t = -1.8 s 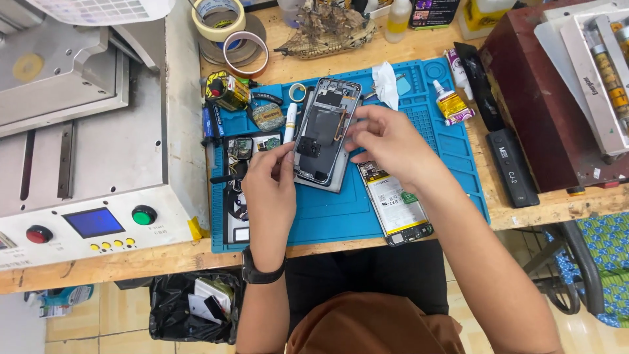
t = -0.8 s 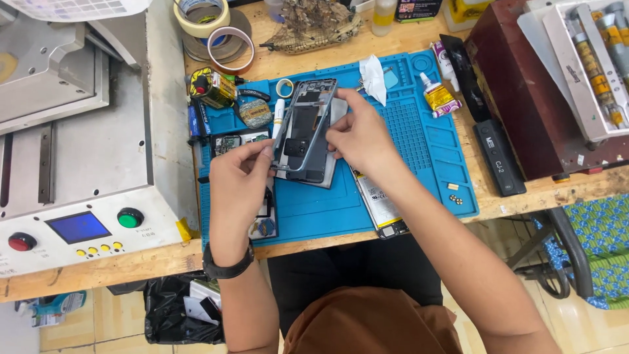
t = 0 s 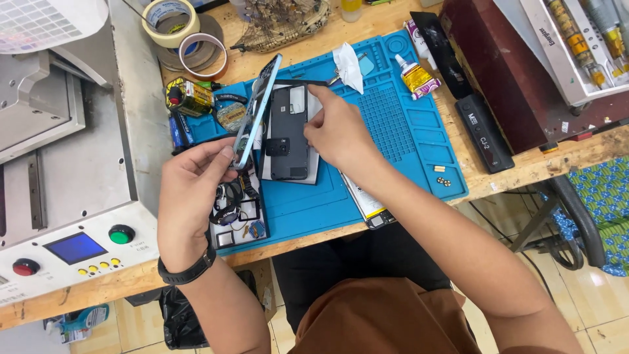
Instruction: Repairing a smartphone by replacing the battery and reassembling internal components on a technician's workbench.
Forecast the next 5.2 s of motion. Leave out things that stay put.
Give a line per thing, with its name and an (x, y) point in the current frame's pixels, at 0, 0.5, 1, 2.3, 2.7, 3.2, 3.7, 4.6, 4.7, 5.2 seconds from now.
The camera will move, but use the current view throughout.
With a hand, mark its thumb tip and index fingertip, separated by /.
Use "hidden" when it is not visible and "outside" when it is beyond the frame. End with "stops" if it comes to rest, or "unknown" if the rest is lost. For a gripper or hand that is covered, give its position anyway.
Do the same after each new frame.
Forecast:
light blue phone midframe: (255, 111) (249, 107) (254, 109) (262, 119) (308, 158) (345, 178) (360, 180) (453, 192) (457, 196) (497, 211)
box tray with dark phone back cover: (291, 133) (291, 133) (291, 133) (291, 133) (291, 133) (291, 133) (291, 133) (296, 133) (296, 133) (316, 98)
left hand: (230, 150)/(234, 139) (252, 168)/(263, 153) (265, 172)/(281, 153) (248, 180)/(240, 166) (292, 212)/(285, 197) (332, 261)/(319, 245) (337, 257)/(325, 239) (322, 169)/(271, 125) (322, 169)/(269, 123) (318, 149)/(296, 79)
right hand: (316, 127)/(313, 89) (306, 110)/(292, 92) (295, 124)/(292, 94) (297, 132)/(277, 127) (342, 166)/(277, 161) (383, 163)/(320, 217) (403, 173)/(327, 199) (491, 219)/(436, 165) (496, 221)/(442, 154) (545, 240)/(459, 192)

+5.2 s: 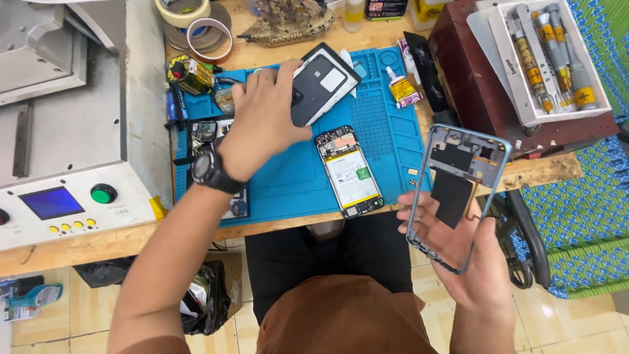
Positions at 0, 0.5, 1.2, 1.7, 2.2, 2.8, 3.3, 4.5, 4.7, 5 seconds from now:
light blue phone midframe: (455, 197) (456, 220) (408, 211) (355, 188) (298, 211) (297, 200) (303, 194) (306, 190) stops
opened phone body with battery: (349, 172) (349, 172) (340, 181) (326, 170) stops
left hand: (308, 134)/(297, 66) (310, 140)/(369, 118) (313, 186)/(331, 161) (291, 186)/(298, 135) (263, 225)/(267, 219) (263, 215)/(270, 209) (270, 207)/(270, 198) (269, 193)/(275, 188) (273, 195)/(279, 188) (278, 193)/(285, 179)
right hand: (489, 218)/(427, 182) (474, 236)/(431, 190) (422, 225)/(387, 187) (351, 215)/(360, 158) (330, 241)/(324, 205) (297, 202)/(290, 188) (308, 184)/(302, 174) (314, 181)/(318, 162) stops

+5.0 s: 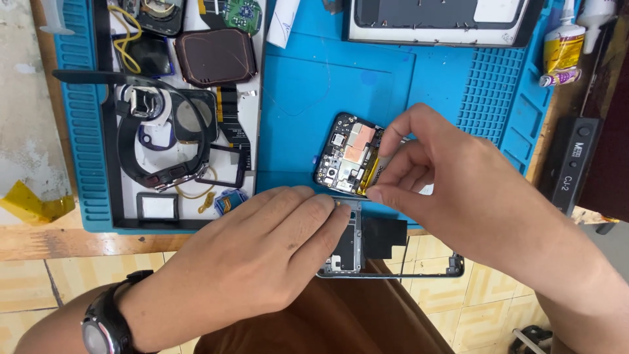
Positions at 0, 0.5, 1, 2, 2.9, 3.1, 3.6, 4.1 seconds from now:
light blue phone midframe: (388, 239) (380, 244) (380, 245) (383, 247) (379, 249) (376, 248) (369, 250) (369, 251)
left hand: (323, 231)/(343, 208) (323, 241)/(340, 217) (331, 232)/(350, 207) (348, 221)/(357, 190) (349, 223)/(357, 191) (349, 225)/(357, 191) (353, 233)/(355, 196) (353, 232)/(356, 198)
right hand: (374, 197)/(385, 163) (374, 197)/(384, 161) (370, 198)/(385, 163) (366, 200)/(384, 161) (387, 207)/(378, 195) (390, 208)/(368, 190) (382, 213)/(362, 192) (377, 218)/(362, 197)

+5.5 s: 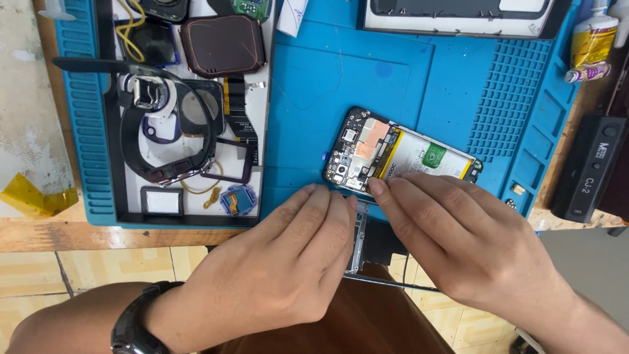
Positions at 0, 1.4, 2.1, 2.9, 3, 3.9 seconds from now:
light blue phone midframe: (378, 246) (367, 220) (371, 219) (376, 224) (380, 226) (427, 257)
opened phone body with battery: (401, 160) (401, 160) (401, 160) (401, 160) (401, 160) (416, 182)
left hand: (346, 241)/(354, 203) (336, 212)/(343, 187) (338, 210)/(340, 190) (333, 219)/(341, 195) (332, 219)/(341, 194) (363, 262)/(368, 220)
right hand: (399, 210)/(376, 185) (389, 200)/(371, 176) (389, 194)/(368, 171) (388, 196)/(371, 174) (400, 193)/(386, 171) (453, 214)/(446, 176)

